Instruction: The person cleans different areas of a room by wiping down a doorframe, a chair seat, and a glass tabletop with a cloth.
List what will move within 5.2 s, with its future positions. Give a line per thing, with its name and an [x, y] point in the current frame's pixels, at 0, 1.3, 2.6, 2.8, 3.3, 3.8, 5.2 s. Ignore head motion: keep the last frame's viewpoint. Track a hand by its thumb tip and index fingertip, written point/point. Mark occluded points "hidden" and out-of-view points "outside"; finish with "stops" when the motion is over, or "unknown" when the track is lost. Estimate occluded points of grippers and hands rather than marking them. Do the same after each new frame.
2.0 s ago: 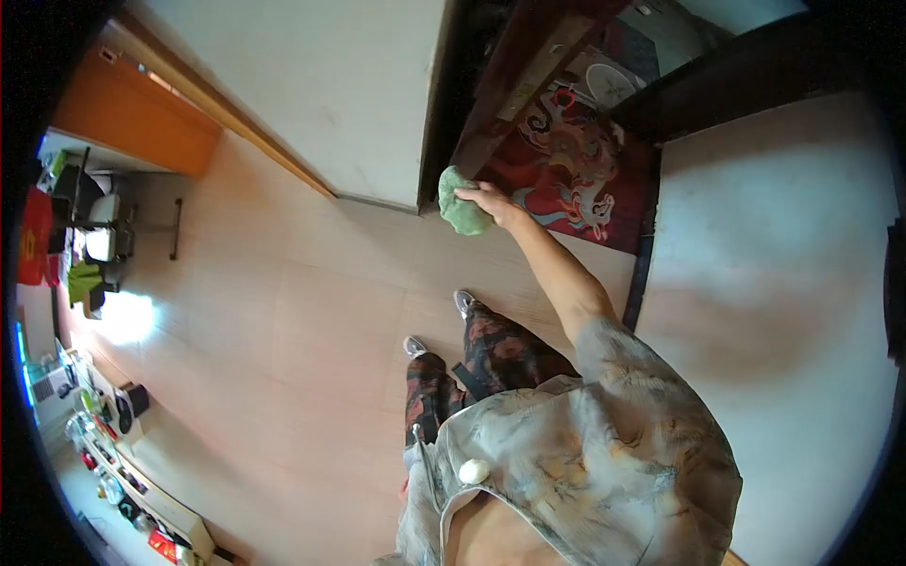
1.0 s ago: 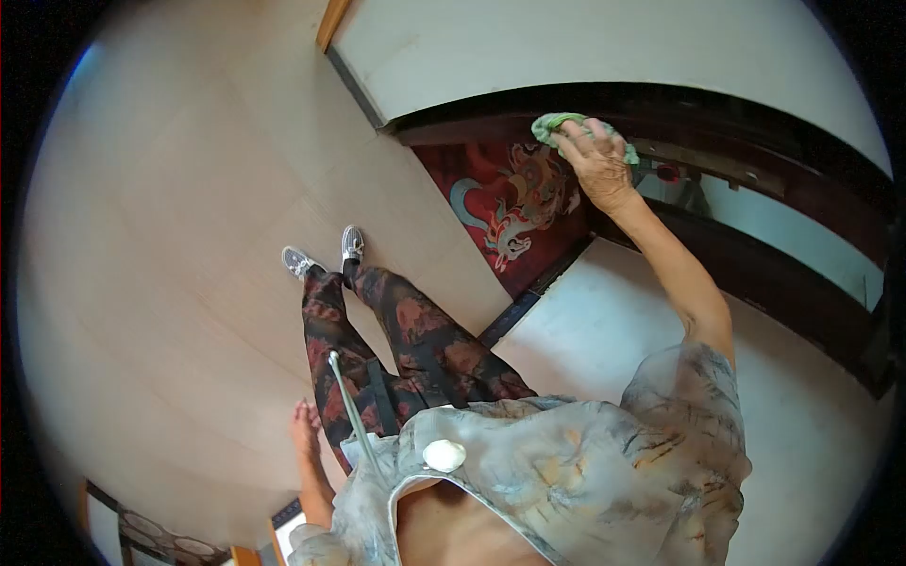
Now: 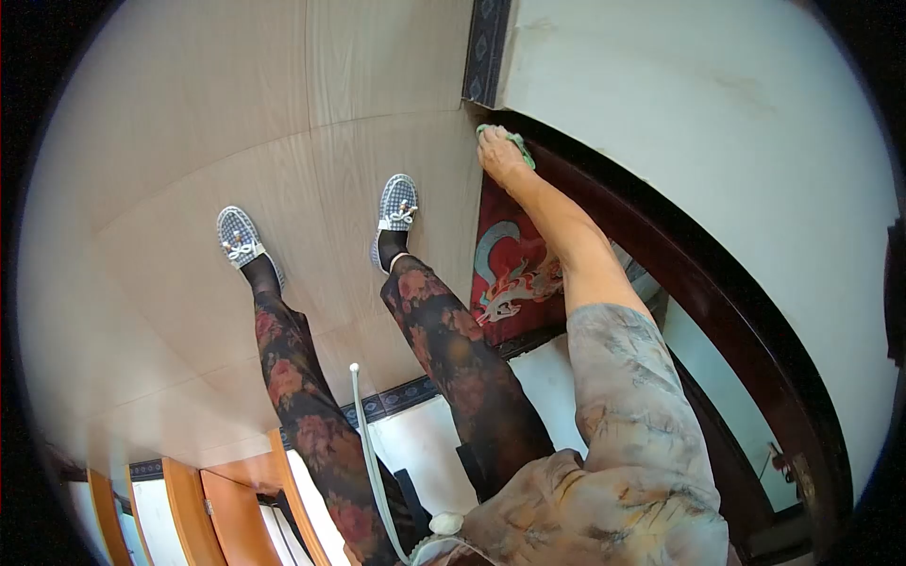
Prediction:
pale green cleaning cloth: [511, 143] [595, 433] hidden hidden hidden hidden hidden
left hand: [357, 531]/[362, 523] [237, 546]/[223, 531] unknown
right hand: [490, 158]/[489, 146] [574, 454]/[581, 415] unknown

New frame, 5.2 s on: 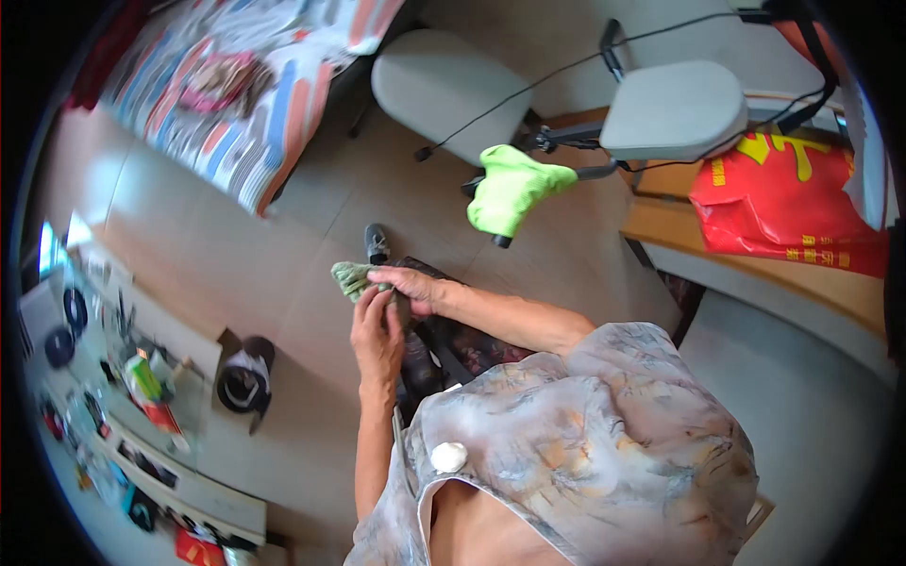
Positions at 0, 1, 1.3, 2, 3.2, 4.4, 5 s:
pale green cleaning cloth: [357, 280] [490, 104] [386, 79] [472, 110] [456, 104] [490, 132] [428, 56]
left hand: [390, 306]/[386, 292] [346, 266]/[316, 249] [338, 268]/[312, 244] [322, 262]/[303, 239] [326, 261]/[308, 241] stops
right hand: [370, 275]/[360, 282] [486, 96]/[494, 99] [392, 97]/[397, 78] [470, 115]/[488, 109] [461, 115]/[464, 99] [486, 137]/[501, 133] [429, 59]/[435, 48]

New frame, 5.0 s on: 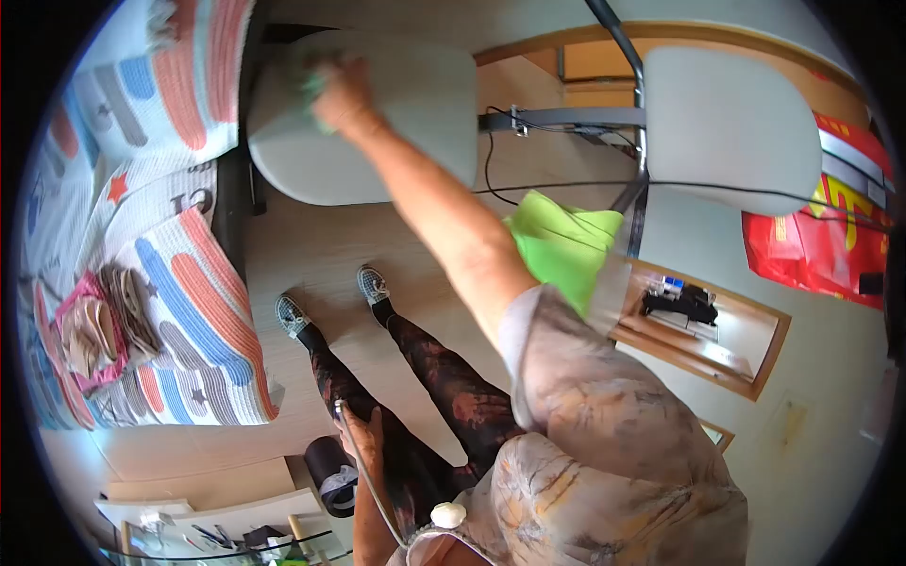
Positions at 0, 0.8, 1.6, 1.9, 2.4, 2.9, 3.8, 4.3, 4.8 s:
pale green cleaning cloth: [317, 88] [445, 168] [355, 125] [337, 190] [321, 309] [332, 309] [357, 310] [343, 329] [353, 313]
stack of folded pink and beige clothes: [102, 328] [102, 328] [102, 328] [102, 328] [102, 328] [103, 325] [93, 309] stops
left hand: [380, 413]/[341, 403] [376, 407]/[340, 400] [361, 411]/[335, 407] [185, 426]/[199, 419] [78, 360]/[98, 351] [79, 351]/[113, 358] [79, 323]/[99, 313] [75, 320]/[102, 336] [71, 313]/[92, 312]
right hand: [322, 91]/[320, 69] [436, 162]/[464, 152] [356, 133]/[361, 105] [350, 189]/[334, 162] [329, 300]/[309, 290] [339, 285]/[307, 285] [364, 300]/[354, 303] [348, 327]/[333, 310] [354, 312]/[342, 294]

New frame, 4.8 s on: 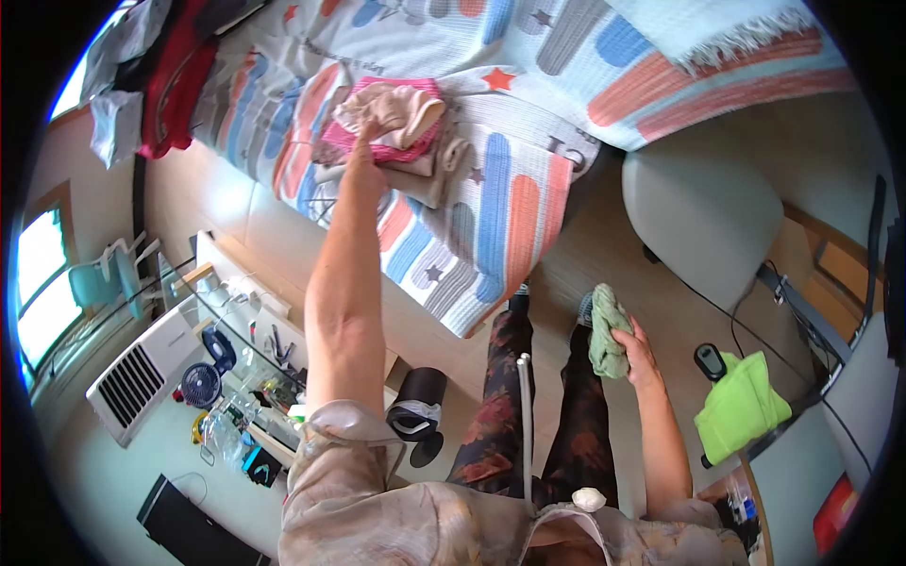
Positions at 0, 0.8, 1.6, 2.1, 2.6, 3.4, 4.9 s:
pale green cleaning cloth: [609, 331] [597, 341] [592, 343] [596, 342] [738, 213] [764, 241] [653, 205]
stack of folded pink and beige clothes: [394, 133] [395, 128] [396, 116] [393, 116] [409, 146] [422, 174] [429, 172]
left hand: [376, 118]/[388, 134] [383, 107]/[392, 112] [374, 115]/[387, 113] [362, 126]/[374, 118] [364, 163]/[397, 148] [393, 186]/[408, 180] [408, 185]/[415, 176]
right hand: [613, 332]/[609, 311] [602, 343]/[600, 324] [595, 343]/[594, 325] [601, 341]/[599, 322] [737, 215]/[750, 205] [764, 242]/[775, 239] [654, 228]/[650, 199]

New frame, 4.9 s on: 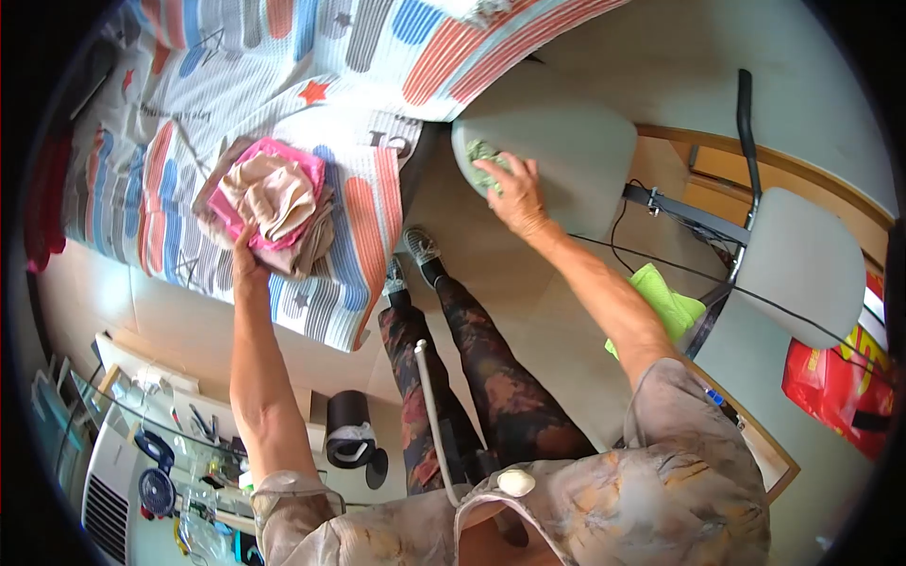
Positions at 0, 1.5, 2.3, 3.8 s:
pale green cleaning cloth: [487, 164] [483, 294] [378, 401] [148, 405]
stack of folded pink and beige clothes: [268, 204] [261, 235] stops
left hand: [253, 223]/[259, 211] [361, 374]/[361, 369] [372, 436]/[373, 431] [212, 484]/[228, 487]
right hand: [494, 186]/[481, 159] [483, 302]/[459, 284] [370, 406]/[353, 382] [143, 410]/[142, 393]

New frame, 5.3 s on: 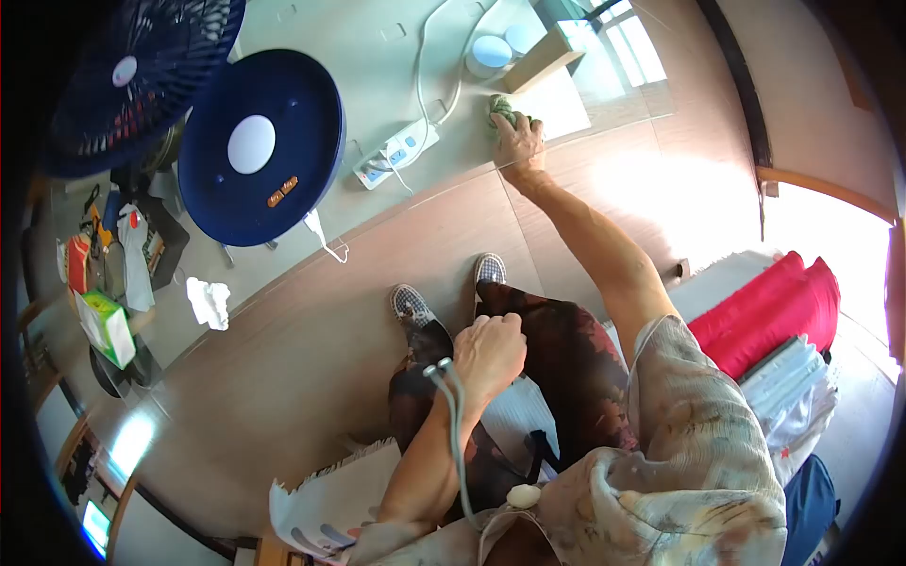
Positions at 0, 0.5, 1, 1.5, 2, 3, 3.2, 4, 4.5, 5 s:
pale green cleaning cloth: [501, 115] [487, 173] [506, 145] [496, 121] [486, 114] [417, 14] [379, 24] [376, 55] [415, 18] [413, 128]
white and blue power strip: [396, 153] [396, 153] [396, 153] [396, 153] [400, 153] [405, 134] [412, 134] [413, 143] stops
left hand: [520, 338]/[506, 338] [506, 351]/[489, 344] [475, 304]/[455, 293] [387, 190]/[345, 164] [390, 179]/[352, 144] [405, 171]/[345, 145] [408, 171]/[347, 143] [409, 178]/[348, 148] [412, 178]/[351, 151] [417, 178]/[358, 152]
right hand: [500, 141]/[491, 120] [497, 186]/[476, 173] [515, 168]/[504, 147] [492, 139]/[485, 116] [487, 143]/[480, 116] [400, 20]/[398, 1] [365, 36]/[354, 22] [360, 71]/[348, 61] [395, 36]/[398, 21] [424, 146]/[410, 128]

